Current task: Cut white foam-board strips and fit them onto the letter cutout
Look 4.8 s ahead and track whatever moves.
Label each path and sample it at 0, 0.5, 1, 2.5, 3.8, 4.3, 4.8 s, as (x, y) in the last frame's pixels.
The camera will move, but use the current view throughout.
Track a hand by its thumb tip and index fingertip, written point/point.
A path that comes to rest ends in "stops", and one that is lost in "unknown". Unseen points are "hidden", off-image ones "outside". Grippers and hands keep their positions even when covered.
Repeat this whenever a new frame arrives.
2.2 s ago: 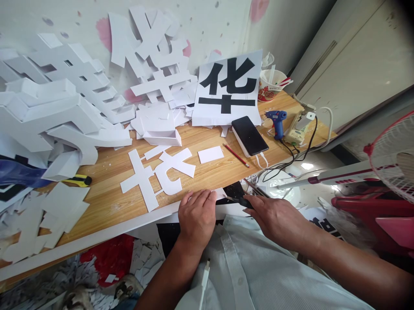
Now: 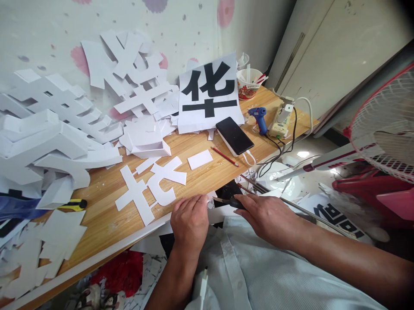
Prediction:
black utility knife: (234, 203) (237, 208) (228, 193) (250, 198) (217, 255) stops
long white foam-board strip: (123, 245) (120, 242) (110, 259) (230, 228) (170, 279) stops
left hand: (204, 200)/(209, 198) (203, 196)/(206, 198) (201, 206)/(205, 208) (240, 237)/(223, 207) (186, 240)/(184, 241) (186, 238)/(186, 237) (186, 237)/(186, 234)
right hand: (238, 211)/(235, 199) (237, 214)/(231, 211) (218, 208)/(216, 200) (246, 221)/(238, 207) (212, 249)/(207, 254) stops

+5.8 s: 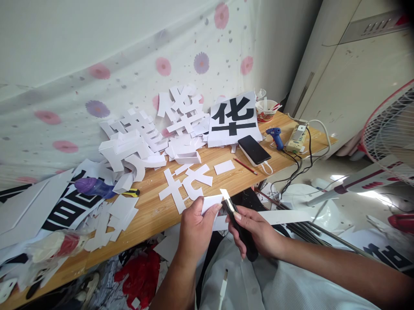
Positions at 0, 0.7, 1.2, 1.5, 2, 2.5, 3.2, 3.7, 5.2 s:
black utility knife: (238, 222) (241, 214) (243, 213) (242, 213) (240, 212) (241, 209) (239, 210) stops
long white foam-board strip: (207, 227) (222, 207) (228, 205) (227, 205) (227, 203) stops
left hand: (217, 203)/(217, 206) (227, 207)/(231, 195) (233, 207)/(239, 209) (232, 205)/(238, 208) (231, 209)/(237, 201) (227, 203)/(231, 193) (226, 200)/(230, 192) (226, 200)/(230, 191) (225, 204)/(229, 194)
right hand: (234, 213)/(229, 223) (240, 220)/(236, 213) (242, 218)/(240, 214) (241, 218)/(239, 214) (240, 216)/(238, 213) (238, 215)/(236, 211) (235, 214)/(236, 212) (233, 214)/(234, 212) (233, 218)/(234, 215)

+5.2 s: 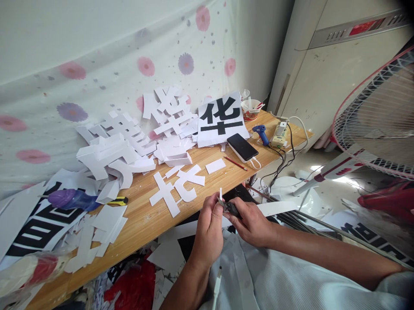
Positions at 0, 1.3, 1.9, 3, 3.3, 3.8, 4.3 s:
long white foam-board strip: (221, 197) (221, 198) (219, 198) (215, 230) (214, 231) (215, 229) (216, 210)
left hand: (219, 201)/(222, 192) (219, 201)/(223, 192) (216, 202)/(221, 192) (211, 199)/(219, 194) (210, 198)/(217, 193) (209, 200)/(216, 195) (212, 201)/(217, 194)

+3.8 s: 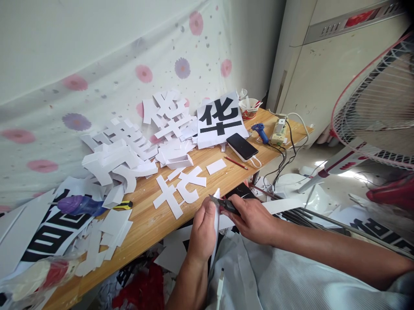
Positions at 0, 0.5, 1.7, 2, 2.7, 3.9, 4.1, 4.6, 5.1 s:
black utility knife: (230, 206) (231, 208) (235, 206) (235, 205) (236, 199) (229, 205) (228, 205) (229, 207) (232, 203)
long white foam-board strip: (216, 229) (216, 210) (218, 204) (218, 204) (219, 203) (215, 230) (215, 230) (216, 228) (215, 224)
left hand: (210, 200)/(216, 195) (212, 201)/(218, 195) (215, 204)/(221, 196) (215, 205)/(221, 196) (215, 207)/(221, 197) (212, 199)/(219, 197) (212, 200)/(220, 197) (212, 202)/(219, 198) (211, 204)/(219, 198)

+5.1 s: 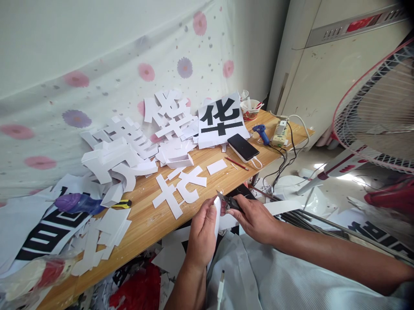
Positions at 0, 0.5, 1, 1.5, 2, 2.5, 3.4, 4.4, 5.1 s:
right hand: (229, 210)/(232, 208) (227, 218)/(231, 216) (228, 215)/(233, 214) stops

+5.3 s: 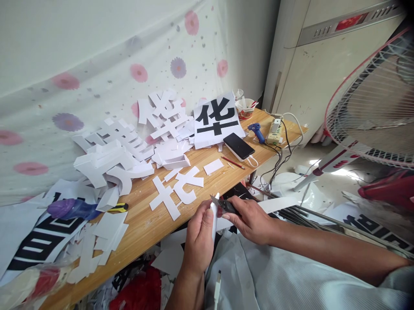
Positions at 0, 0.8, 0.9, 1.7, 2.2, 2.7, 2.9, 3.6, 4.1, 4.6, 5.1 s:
black utility knife: (228, 206) (231, 204) (232, 204) (239, 197) (242, 194) (241, 189) (244, 188) (249, 192) (244, 189) (251, 197) (252, 191)
long white foam-board strip: (213, 226) (215, 224) (215, 224) (208, 235) (209, 234) (212, 233) (212, 232) (231, 202) (238, 207) (232, 205) (221, 220)
left hand: (210, 206)/(217, 198) (210, 208)/(217, 198) (209, 208)/(217, 199) (206, 197)/(216, 200) (208, 196)/(218, 198) (212, 195)/(221, 196) (219, 200)/(223, 194) (241, 203)/(229, 189) (249, 210)/(238, 194) (242, 205)/(231, 191) (220, 196)/(229, 195)
right hand: (224, 216)/(227, 212) (227, 212)/(229, 209) (227, 211)/(230, 208) (230, 199)/(233, 201) (231, 194)/(233, 195) (228, 191)/(233, 187) (231, 191)/(236, 188) (237, 192)/(241, 190) (234, 189)/(234, 191) (244, 199)/(242, 197) (240, 195)/(244, 191)

